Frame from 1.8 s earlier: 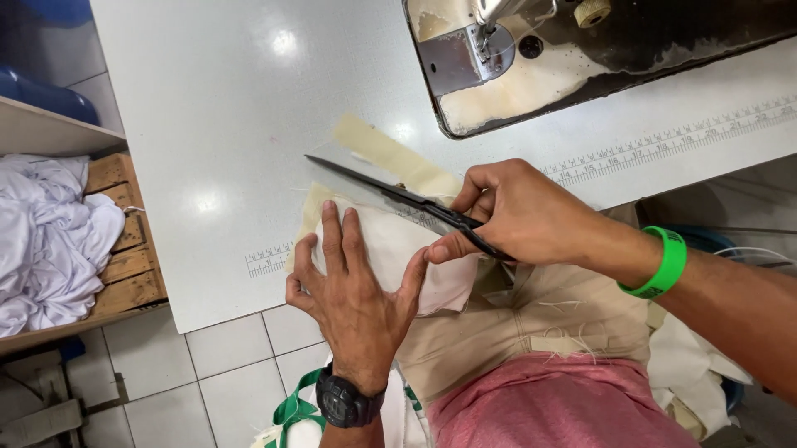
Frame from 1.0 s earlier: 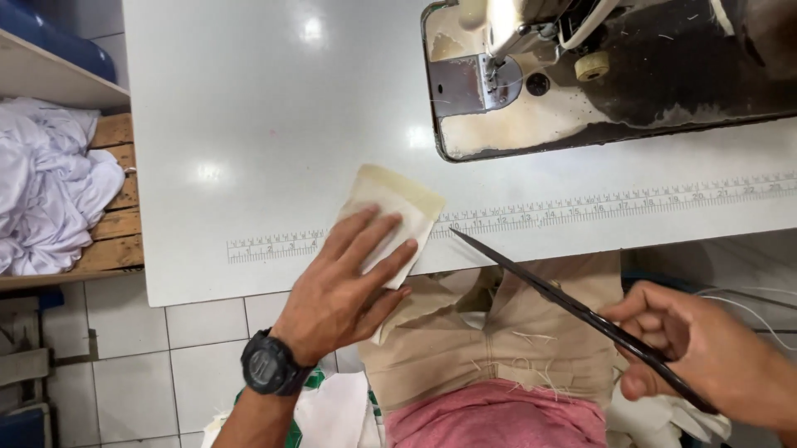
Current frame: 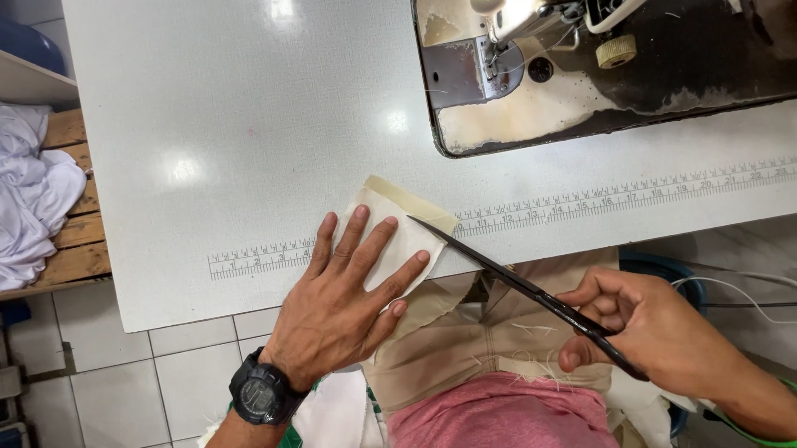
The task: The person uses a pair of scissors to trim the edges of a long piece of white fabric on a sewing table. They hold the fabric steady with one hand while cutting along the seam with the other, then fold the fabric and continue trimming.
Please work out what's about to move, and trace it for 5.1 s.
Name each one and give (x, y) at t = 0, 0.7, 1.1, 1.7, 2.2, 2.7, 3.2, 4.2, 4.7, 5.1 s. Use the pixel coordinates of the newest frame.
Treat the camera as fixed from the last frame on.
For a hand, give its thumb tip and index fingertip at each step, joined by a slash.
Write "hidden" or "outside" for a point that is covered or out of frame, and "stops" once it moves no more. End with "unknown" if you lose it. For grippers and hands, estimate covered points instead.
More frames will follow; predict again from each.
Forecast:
black tailor scissors: (533, 292) (501, 275) (503, 273) (484, 266) (483, 262) (466, 256) (509, 242) (751, 85) (766, 102) (790, 110)
long white and cream fabric strip: (389, 249) (388, 251) (388, 251) (384, 252) (384, 251) (384, 256) (379, 263) (353, 227) (340, 219) (340, 219)
narrow cream fabric offcut: hidden hidden hidden hidden hidden (413, 206) (420, 202) (413, 164) stops
left hand: (405, 300)/(427, 253) (402, 303)/(425, 262) (404, 304)/(427, 260) (403, 307)/(427, 264) (401, 309)/(427, 267) (399, 319)/(428, 275) (412, 353)/(423, 270) (367, 197)/(313, 149) (359, 197)/(307, 146) (360, 197)/(306, 145)
right hand: (557, 347)/(563, 318) (518, 345)/(521, 295) (526, 328)/(535, 303) (505, 332)/(512, 294) (503, 317)/(513, 297) (476, 322)/(494, 285) (533, 316)/(546, 277) (748, 153)/(760, 125) (786, 172)/(791, 151) (746, 66)/(759, 22)

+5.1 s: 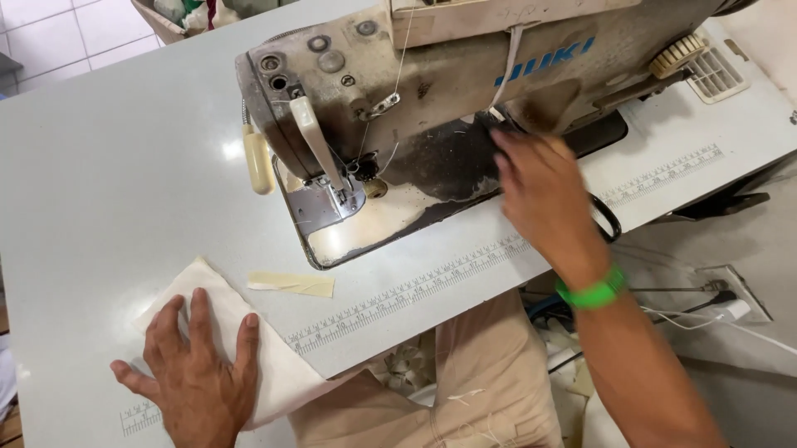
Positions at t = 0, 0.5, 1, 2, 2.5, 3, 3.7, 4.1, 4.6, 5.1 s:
long white and cream fabric strip: (237, 348) (237, 348) (237, 348) (267, 366) (170, 311) (268, 301) (309, 275) (312, 271) (313, 275) (304, 267)
left hand: (249, 321)/(196, 290) (249, 322)/(195, 293) (251, 319)/(195, 295) (252, 387)/(233, 376) unknown
right hand: (498, 161)/(493, 134) (418, 129)/(419, 129) (536, 378)/(516, 356) outside/(360, 345) outside/(386, 434) (472, 411)/(463, 405) (490, 199)/(489, 174) (412, 252)/(416, 222) (405, 258)/(414, 219) (406, 260)/(410, 218)

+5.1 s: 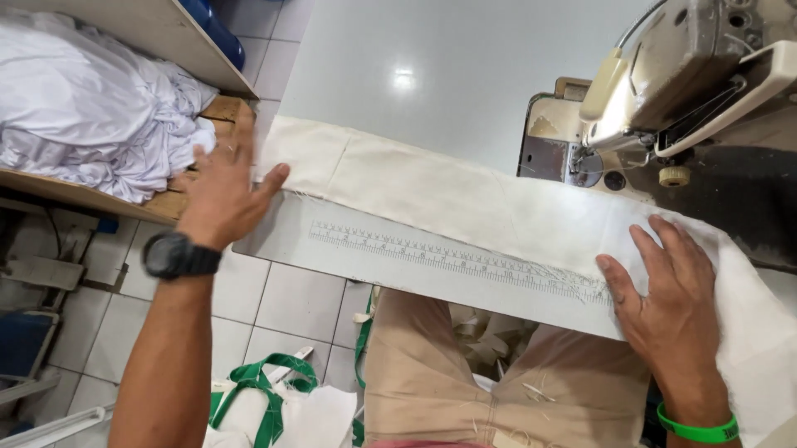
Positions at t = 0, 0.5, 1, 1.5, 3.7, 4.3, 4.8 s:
black tailor scissors: outside outside outside outside (689, 369) (572, 353) (556, 332)
long white and cream fabric strip: (498, 212) (529, 221) (506, 237) (507, 243) (488, 263) (473, 258) (470, 259)
left hand: (294, 175)/(262, 126) (431, 220)/(436, 165) (311, 227)/(312, 172) (412, 255)/(418, 195) (429, 302)/(413, 284) (421, 298)/(416, 295) (425, 304)/(417, 311)
right hand: (604, 266)/(636, 233) (606, 273)/(622, 238) (663, 299)/(677, 272) (631, 293)/(646, 237) (780, 433)/(732, 399) (613, 399)/(586, 363) (589, 365)/(567, 335)

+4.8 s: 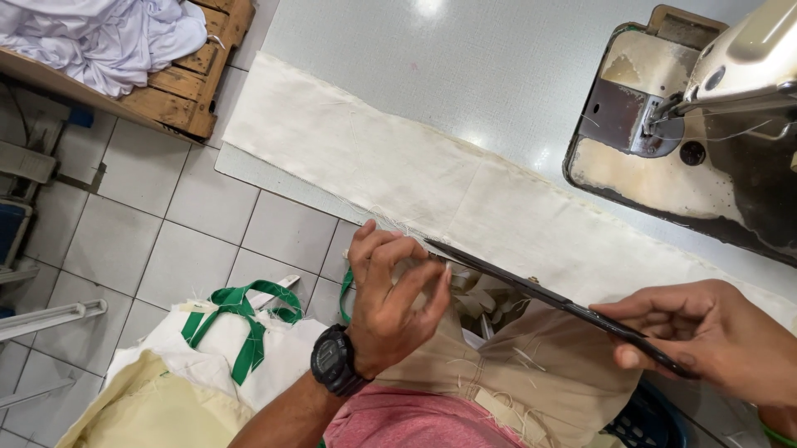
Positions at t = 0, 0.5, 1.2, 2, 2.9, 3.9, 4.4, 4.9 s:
black tailor scissors: (583, 314) (588, 319) (519, 281) (538, 284) (515, 264) (701, 436) outside (600, 422)
long white and cream fabric strip: (511, 221) (506, 219) (489, 216) (489, 216) (489, 216) (459, 208) (484, 241) (525, 247)
left hand: (446, 265)/(437, 273) (419, 253)/(422, 228) (385, 250)/(382, 241) (346, 221)/(344, 195) (324, 247)/(294, 279) (583, 267)/(624, 205) (594, 318)/(646, 284) (599, 335)/(654, 306)
right hand: (611, 353)/(588, 316) (640, 379)/(618, 331) (550, 324)/(533, 299) (582, 334)/(562, 299) (552, 321)/(539, 289) outside outside outside

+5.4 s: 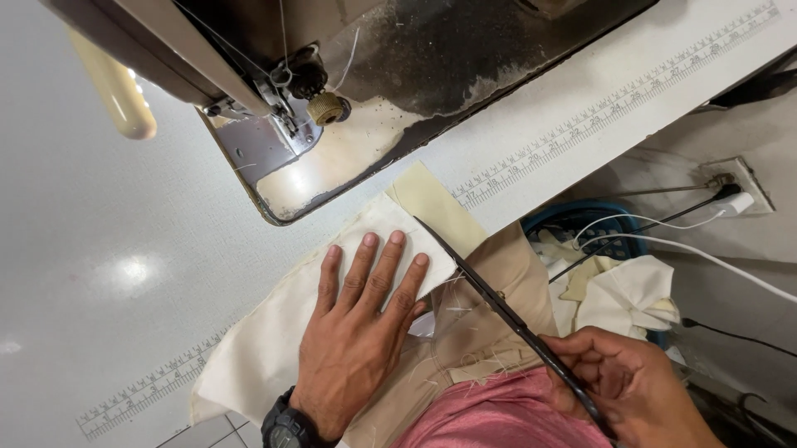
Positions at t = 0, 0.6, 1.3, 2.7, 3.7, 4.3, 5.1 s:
black tailor scissors: (517, 322) (495, 303) (513, 163) (497, 99) (497, 99) (523, 75) (226, 374)
long white and cream fabric strip: (280, 330) (288, 338) (278, 351) (200, 376) (231, 326) (231, 326) (244, 280)
wide cream fabric offcut: hidden (547, 120) (547, 120) (547, 120) (547, 120) (566, 168) (558, 195)
left hand: (425, 305)/(425, 256) (432, 320)/(436, 273) (405, 316)/(404, 275) unknown
right hand: (560, 382)/(543, 350) (530, 375)/(521, 337) (520, 236)/(541, 182) (582, 304)/(584, 284) (559, 197)/(550, 182) (564, 140)/(564, 75) (311, 352)/(319, 331)

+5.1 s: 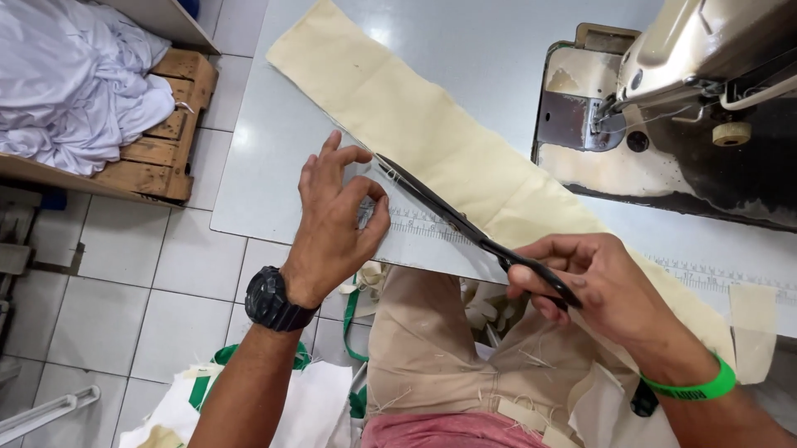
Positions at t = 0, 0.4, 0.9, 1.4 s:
black tailor scissors: (479, 238) (518, 309) outside outside
long white and cream fabric strip: (504, 193) (510, 202) (514, 199) (484, 181)
left hand: (383, 202)/(378, 204) (335, 166)/(323, 195) (549, 249)/(548, 171) (476, 150)/(472, 76)
right hand: (514, 276)/(510, 270) (543, 357)/(531, 333) (785, 322)/outside outside

